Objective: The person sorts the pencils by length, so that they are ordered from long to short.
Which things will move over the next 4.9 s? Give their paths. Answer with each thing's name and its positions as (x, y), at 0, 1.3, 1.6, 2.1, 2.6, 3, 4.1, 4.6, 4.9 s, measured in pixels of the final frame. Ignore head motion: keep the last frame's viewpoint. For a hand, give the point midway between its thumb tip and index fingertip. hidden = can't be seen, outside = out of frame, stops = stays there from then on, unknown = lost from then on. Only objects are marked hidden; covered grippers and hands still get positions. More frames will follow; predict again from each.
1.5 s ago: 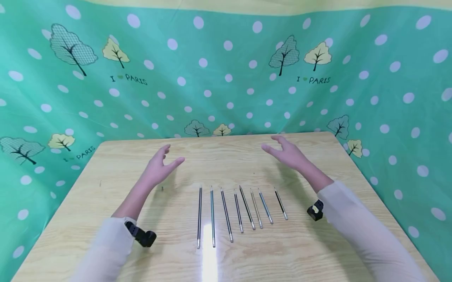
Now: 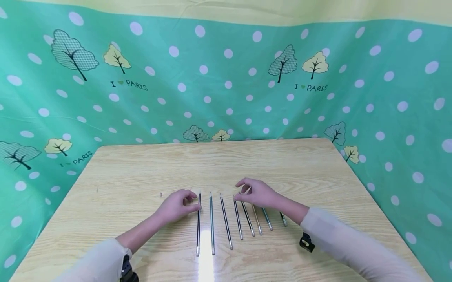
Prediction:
long dark striped pencil: (198, 223) (196, 222) (189, 220) (187, 219) (186, 217) (186, 215) (185, 215) (185, 213) (186, 211)
long teal pencil: (212, 224) (212, 224) (212, 224) (212, 224) (213, 224) (213, 224) (219, 220) (219, 215) (220, 211)
left hand: (195, 204) (195, 203) (192, 202) (190, 201) (189, 199) (189, 198) (188, 197) (186, 194) (187, 192)
right hand: (233, 193) (211, 204) (209, 204) (207, 206) (208, 207) (207, 207) (209, 206) (210, 200) (211, 198)

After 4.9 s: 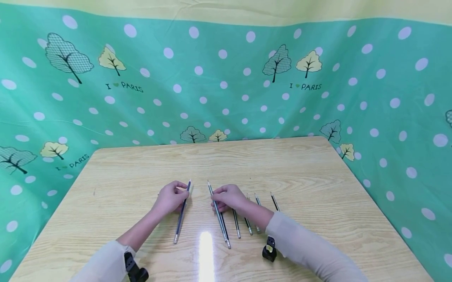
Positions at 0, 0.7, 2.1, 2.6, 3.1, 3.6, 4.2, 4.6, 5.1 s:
long dark striped pencil: (183, 211) (192, 206) (197, 198) (190, 187) (185, 175) (185, 175) (185, 179) stops
long teal pencil: (217, 211) (217, 201) (216, 195) (219, 192) (222, 190) (224, 188) (226, 187) (225, 184) (222, 182)
left hand: (184, 192) (189, 183) (192, 175) (184, 167) (179, 156) (182, 157) (183, 163) stops
right hand: (208, 198) (208, 188) (209, 181) (211, 178) (215, 176) (217, 174) (220, 173) (219, 170) (215, 167)

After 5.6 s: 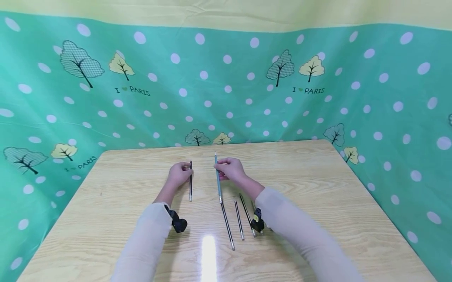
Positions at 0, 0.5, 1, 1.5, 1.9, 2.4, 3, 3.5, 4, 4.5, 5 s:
long teal pencil: (218, 179) (209, 176) (206, 174) (200, 175) (199, 176) (197, 178) stops
right hand: (212, 165) (203, 164) (201, 161) (195, 163) (195, 165) (194, 166) (194, 168) (194, 168) (194, 169) (197, 165) (201, 165)

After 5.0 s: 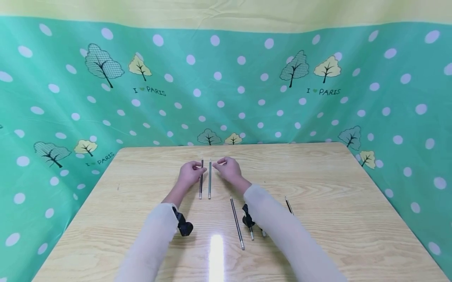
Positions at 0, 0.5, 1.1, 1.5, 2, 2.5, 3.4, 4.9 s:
dark blue striped pencil: (237, 223) (237, 223) (237, 223) (237, 223) (237, 223) (237, 223) (237, 223) (228, 214)
black patterned pencil: (263, 233) (263, 233) (263, 233) (263, 233) (263, 233) (263, 233) (263, 233) (263, 204)
left hand: (201, 167) (202, 167) (204, 171) (208, 174) (208, 177) (216, 189) (229, 211) (227, 206)
right hand: (213, 164) (220, 165) (227, 169) (230, 172) (240, 176) (251, 182) (254, 201) (249, 204)

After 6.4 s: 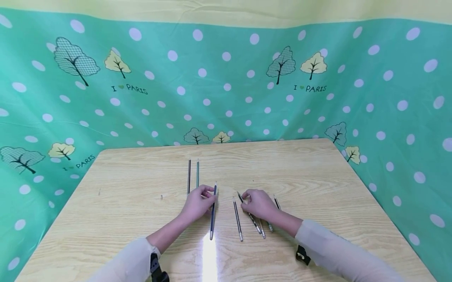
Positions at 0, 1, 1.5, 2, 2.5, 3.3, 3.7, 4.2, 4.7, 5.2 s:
dark blue striped pencil: (213, 211) (215, 207) (216, 201) (216, 199) (217, 199) (212, 196) (209, 189) (211, 180) stops
black patterned pencil: (249, 213) (243, 202) (236, 196) (233, 195) (232, 195) (232, 195) (233, 195) (234, 193) stops
left hand: (212, 196) (211, 190) (210, 186) (210, 184) (211, 183) (208, 180) (204, 172) (206, 166) stops
right hand: (239, 204) (235, 190) (229, 185) (227, 182) (225, 184) (226, 183) (227, 181) (228, 180) stops

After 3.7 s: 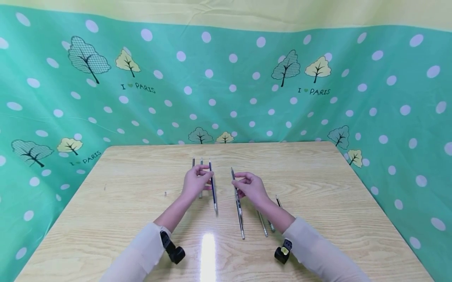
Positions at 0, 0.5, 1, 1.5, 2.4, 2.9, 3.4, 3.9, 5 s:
dark blue striped pencil: (213, 186) (215, 179) (215, 177) (215, 178) stops
black patterned pencil: (237, 193) (238, 191) (239, 190) (241, 190) (243, 188) (242, 184) (239, 179) (235, 175) (229, 174)
right hand: (231, 180) (232, 179) (233, 179) (235, 179) (237, 176) (237, 172) (234, 168) (230, 162) (224, 162)

